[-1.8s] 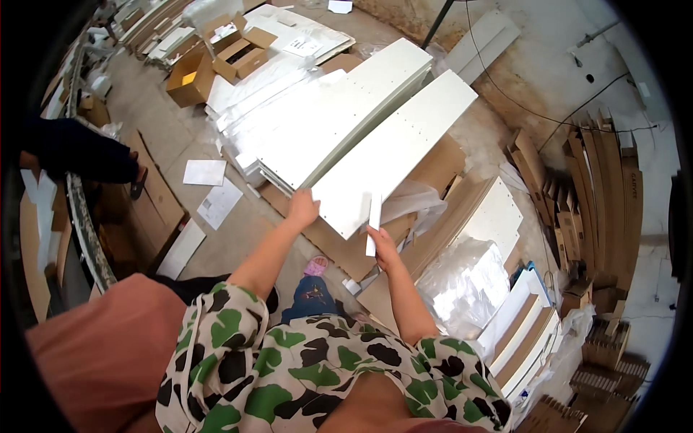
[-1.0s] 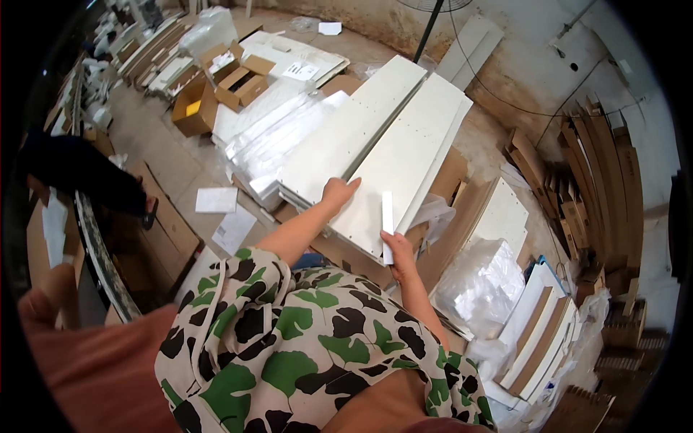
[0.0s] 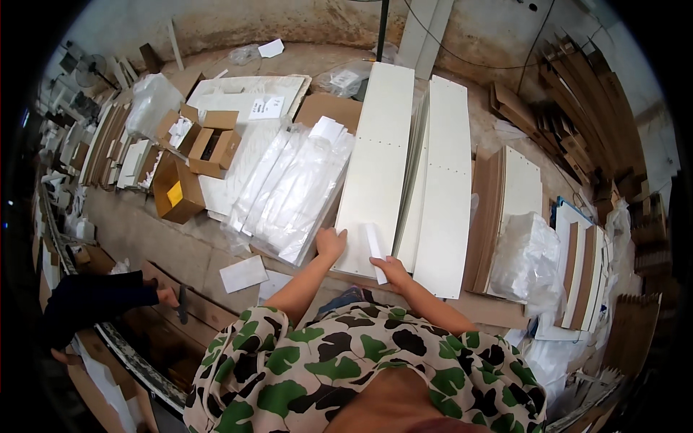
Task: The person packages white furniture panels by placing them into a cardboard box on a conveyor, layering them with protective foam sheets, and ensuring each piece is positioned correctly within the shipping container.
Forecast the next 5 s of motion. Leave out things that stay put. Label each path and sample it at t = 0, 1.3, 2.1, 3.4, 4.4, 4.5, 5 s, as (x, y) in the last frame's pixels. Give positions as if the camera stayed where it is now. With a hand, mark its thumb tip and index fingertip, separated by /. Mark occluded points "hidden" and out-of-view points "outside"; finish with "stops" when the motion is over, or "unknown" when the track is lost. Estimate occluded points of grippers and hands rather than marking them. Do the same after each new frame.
long white drilled panel: (381, 160) (488, 279) (577, 400) outside outside stops
white foam strip: (376, 253) (517, 359) outside outside outside stops
left hand: (345, 232)/(334, 236) (449, 213)/(451, 212) (605, 333)/(602, 335) outside outside outside outside
right hand: (372, 258)/(371, 262) (509, 366)/(506, 361) outside outside outside outside outside

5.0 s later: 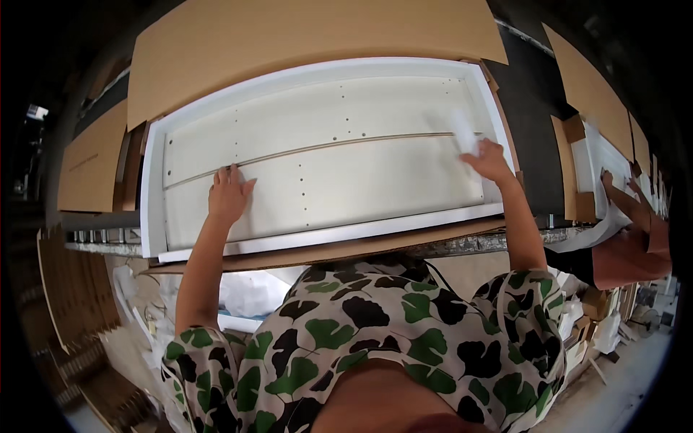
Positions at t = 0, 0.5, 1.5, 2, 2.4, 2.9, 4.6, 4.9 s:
long white drilled panel: (325, 186) (389, 151) stops
white foam strip: (466, 135) (481, 159) hidden hidden hidden hidden (514, 137) (514, 137)
translucent foam sheet: hidden hidden hidden hidden (290, 234) (285, 237) (320, 255) (329, 269)
translucent foam sheet: hidden hidden hidden hidden hidden hidden (252, 361) (263, 343)
left hand: (249, 185)/(230, 169) (249, 186)/(225, 171) (332, 344)/(336, 347) (339, 309)/(336, 310) (362, 312)/(351, 315) (357, 315)/(348, 317) (196, 401)/(191, 379) (201, 361)/(206, 356)
right hand: (462, 156)/(476, 148) (478, 165)/(483, 154) (303, 197)/(282, 193) (288, 288)/(280, 287) (311, 239)/(308, 234) (308, 254)/(308, 253) (366, 253)/(367, 231) (355, 234)/(354, 237)

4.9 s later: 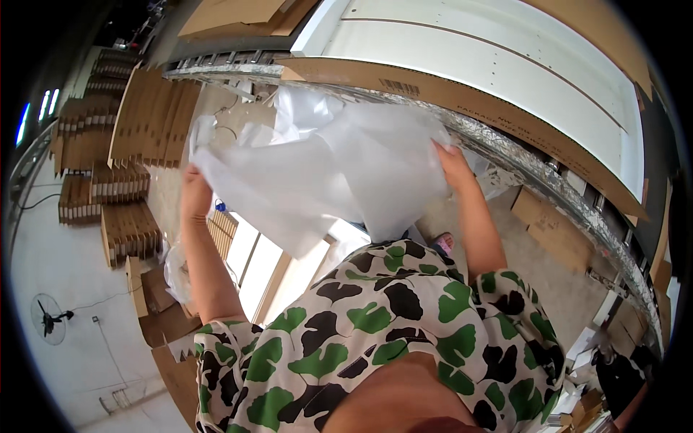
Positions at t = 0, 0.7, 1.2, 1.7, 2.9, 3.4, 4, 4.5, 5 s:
translucent foam sheet: (390, 168) (556, 275) (591, 261) (537, 268) (609, 205) (572, 120) (514, 48) (554, 173) (559, 188)
translucent foam sheet: (276, 189) (380, 153) (405, 139) (364, 177) (441, 177) (274, 101) (250, 69) (317, 112) (316, 200)
left hand: (207, 169)/(215, 166) (242, 76)/(255, 73) (293, 78)/(297, 80) (278, 178)/(275, 180) (420, 108)/(416, 122) unknown
right hand: (434, 147)/(432, 152) (641, 338)/(646, 328) (642, 293)/(639, 290) (543, 331)/(542, 332) unknown

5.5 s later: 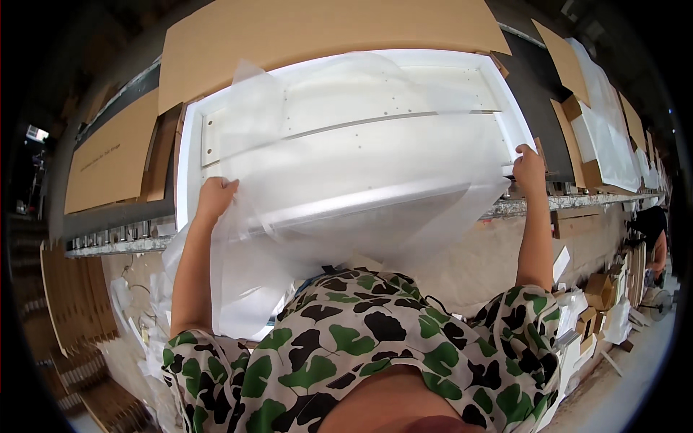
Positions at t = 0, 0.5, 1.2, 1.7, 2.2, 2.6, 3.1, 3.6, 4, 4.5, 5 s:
translucent foam sheet: (384, 173) (372, 170) (379, 190) (370, 201) (361, 210) (367, 205) (366, 197) (361, 196) (379, 200) (361, 193) (406, 194)
translucent foam sheet: (244, 233) (235, 259) (232, 260) (231, 268) (214, 314) (270, 335) (157, 270) (152, 258) (152, 225) (142, 234) (153, 234)
left hand: (238, 185)/(234, 196) (243, 198)/(236, 209) (261, 203)/(250, 209) (261, 195)/(249, 200) (142, 286)/(132, 281) (272, 355)/(273, 349) (183, 230)/(180, 226) (183, 198)/(181, 206) (190, 178)/(194, 185) (172, 186)/(168, 184) (291, 205)/(291, 191)
right hand: (509, 156)/(516, 150) (501, 138)/(500, 134) (445, 89)/(452, 75) (425, 142)/(426, 120) (402, 158)/(396, 123) (409, 154)/(401, 120) (408, 155)/(403, 121) (405, 160)/(410, 125) (404, 162)/(414, 127) (447, 126)/(452, 109) (519, 227)/(530, 196)

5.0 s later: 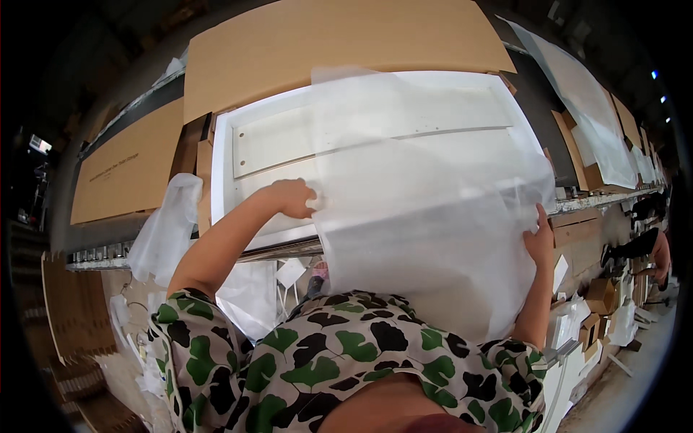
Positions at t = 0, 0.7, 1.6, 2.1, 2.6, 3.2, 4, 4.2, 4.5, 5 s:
translucent foam sheet: (428, 200) (418, 188) (403, 167) (395, 171) (391, 171) (362, 177) stops
foam-lined cardboard box: (130, 168) (130, 168) (130, 168) (130, 168) (130, 168) (130, 168) (130, 168) (130, 168) (151, 180) (127, 182)
left hand: (318, 209)/(316, 195) (294, 189)/(292, 175) (344, 115)/(323, 107) (342, 108)/(323, 108) (329, 129)/(315, 123) (225, 215)/(228, 209) (246, 395)/(256, 394) (246, 393)/(256, 393) (186, 344)/(192, 344) (116, 215)/(111, 201)
right hand: (529, 232)/(539, 203) (556, 210)/(552, 191) (407, 102)/(403, 91) (403, 96)/(407, 92) (407, 124)/(403, 109) (412, 106)/(409, 96) (196, 320)/(177, 315) (163, 271)/(145, 262) (195, 147)/(204, 134) (174, 149)/(178, 140)

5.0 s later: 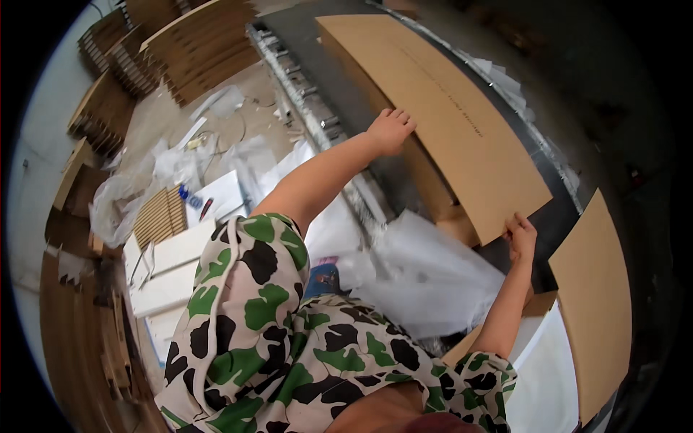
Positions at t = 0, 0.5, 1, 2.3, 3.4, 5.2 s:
foam-lined cardboard box: (433, 124) (418, 124) (426, 145) (456, 75) stops
short white panel: (204, 322) (204, 322) (204, 322) (204, 322) (222, 339) (263, 381)
left hand: (401, 139)/(419, 124) (393, 160)/(404, 142) (406, 170)/(408, 158) (259, 315)/(265, 319) (259, 345)/(265, 345) (253, 398)/(260, 384)
right hand: (511, 222)/(515, 214) (612, 177)/(609, 172) (524, 151)/(531, 154) (268, 290)/(265, 285) (239, 319)/(251, 316) (277, 350)/(289, 343)

